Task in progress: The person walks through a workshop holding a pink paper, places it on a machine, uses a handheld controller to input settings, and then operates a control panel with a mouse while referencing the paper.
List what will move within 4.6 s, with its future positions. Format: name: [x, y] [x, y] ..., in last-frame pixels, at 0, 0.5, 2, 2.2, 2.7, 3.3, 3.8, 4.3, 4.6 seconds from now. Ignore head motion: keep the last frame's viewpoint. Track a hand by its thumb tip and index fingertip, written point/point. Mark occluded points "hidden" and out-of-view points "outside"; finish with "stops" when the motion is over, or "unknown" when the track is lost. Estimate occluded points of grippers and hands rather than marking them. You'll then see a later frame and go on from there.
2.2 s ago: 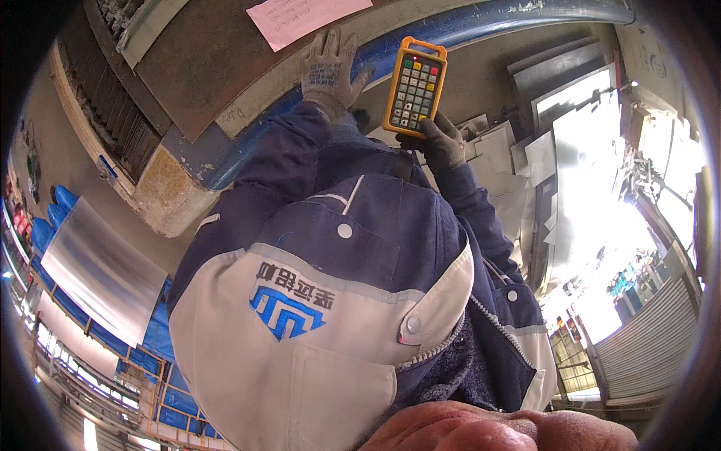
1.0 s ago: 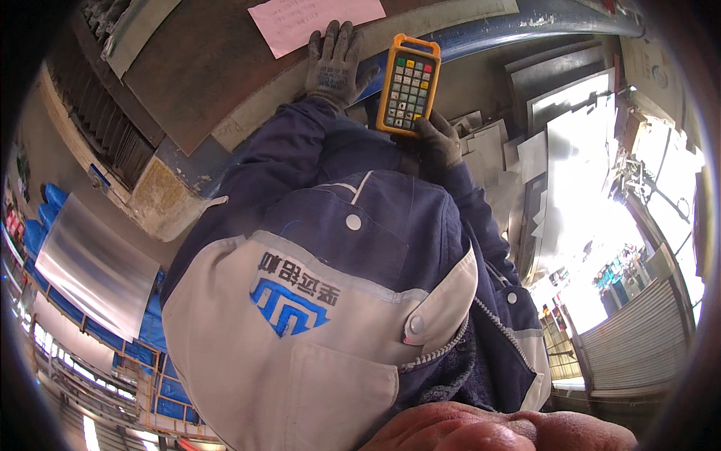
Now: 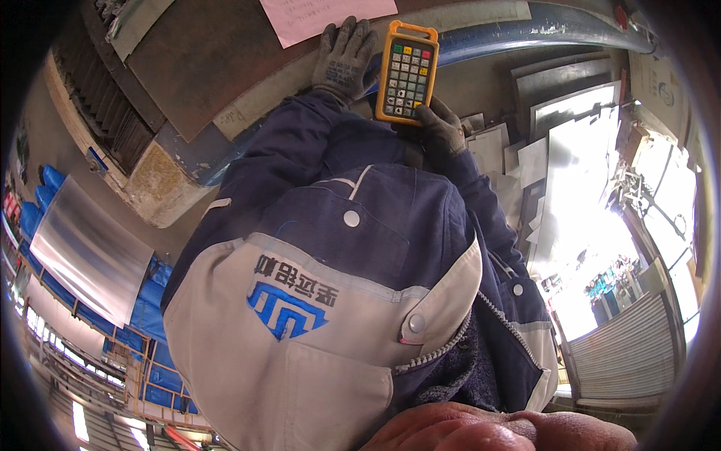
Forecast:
orange handheld keypad controller: [407, 76] [407, 84] [409, 98] [409, 99] [410, 101] [418, 104] [425, 108] [416, 115] [419, 108]
left hand: [375, 68]/[374, 35] [377, 71]/[375, 36] [379, 74]/[383, 43] [379, 76]/[384, 43] [380, 77]/[384, 45] [382, 76]/[382, 48] [410, 103]/[418, 80] [416, 126]/[419, 91] [410, 113]/[414, 77]
right hand: [422, 106]/[412, 94] [423, 113]/[411, 101] [423, 125]/[411, 111] [423, 127]/[411, 113] [424, 130]/[411, 115] [429, 130]/[416, 114] [423, 126]/[415, 109] stops

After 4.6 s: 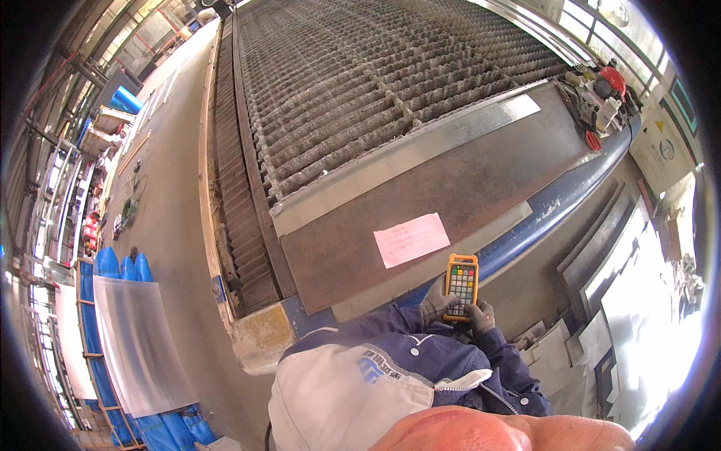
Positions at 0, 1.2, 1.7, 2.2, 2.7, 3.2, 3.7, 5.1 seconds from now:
orange handheld keypad controller: [461, 289] [550, 259] [557, 185] [548, 126] [549, 130] [549, 130] [549, 130] hidden
pink paper sheet: [411, 240] [411, 240] [411, 240] [411, 240] [411, 240] [461, 209] [606, 168] [676, 152]
left hand: [458, 297]/[458, 274] [539, 258]/[535, 258] [541, 212]/[533, 211] [507, 253]/[492, 254] [472, 314]/[461, 311] [453, 274]/[433, 261] [548, 187]/[541, 184] [658, 150]/[655, 149]
right hand: [467, 307]/[462, 301] [531, 285]/[544, 273] [547, 210]/[561, 192] [537, 141]/[545, 125] [403, 270]/[391, 256] [447, 241]/[445, 237] [581, 196]/[580, 189] [664, 179]/[662, 179]

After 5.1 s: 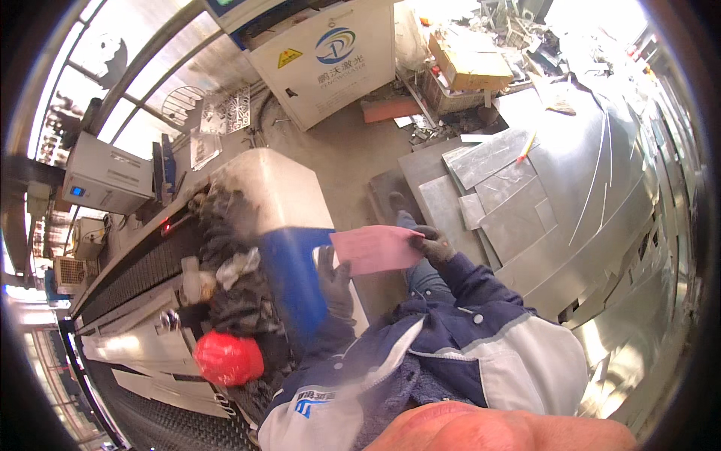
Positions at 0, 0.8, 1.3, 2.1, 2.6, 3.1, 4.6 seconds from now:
pink paper sheet: [377, 249] [286, 19] [272, 31] [269, 36] stops
left hand: [345, 261]/[336, 249] [264, 31]/[263, 35] [255, 41]/[254, 45] [254, 42]/[250, 46] stops
right hand: [412, 242]/[406, 236] [377, 12]/[372, 10] [340, 16]/[342, 11] [350, 0]/outside [357, 8]/outside [343, 1]/outside outside

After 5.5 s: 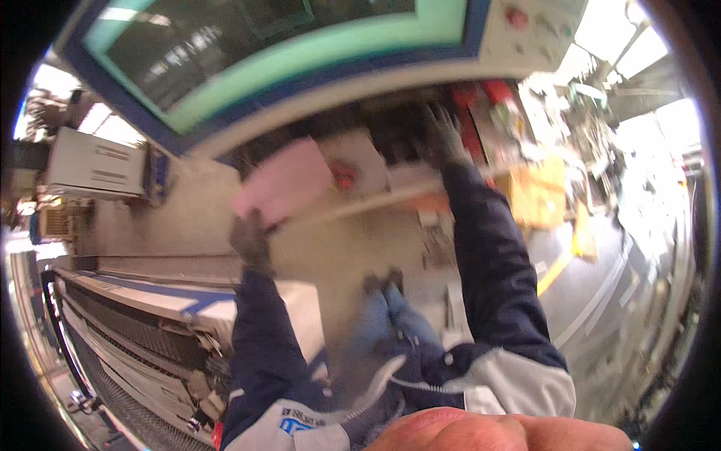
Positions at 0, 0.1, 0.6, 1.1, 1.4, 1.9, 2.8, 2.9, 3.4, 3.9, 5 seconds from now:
black computer mouse: [431, 126] [424, 121] [422, 116] [421, 119] stops
left hand: [250, 211]/[252, 204] [252, 208]/[254, 202] [254, 193]/[257, 190] [258, 193]/[258, 186] [257, 192]/[257, 186] [257, 193]/[257, 187] [256, 194]/[257, 190] [256, 193]/[256, 190] [254, 193]/[257, 190] [254, 193]/[257, 189] [260, 191]/[260, 186]
right hand: [415, 132]/[420, 98] [418, 138]/[419, 106] [418, 135]/[413, 101] [417, 135]/[409, 105] stops

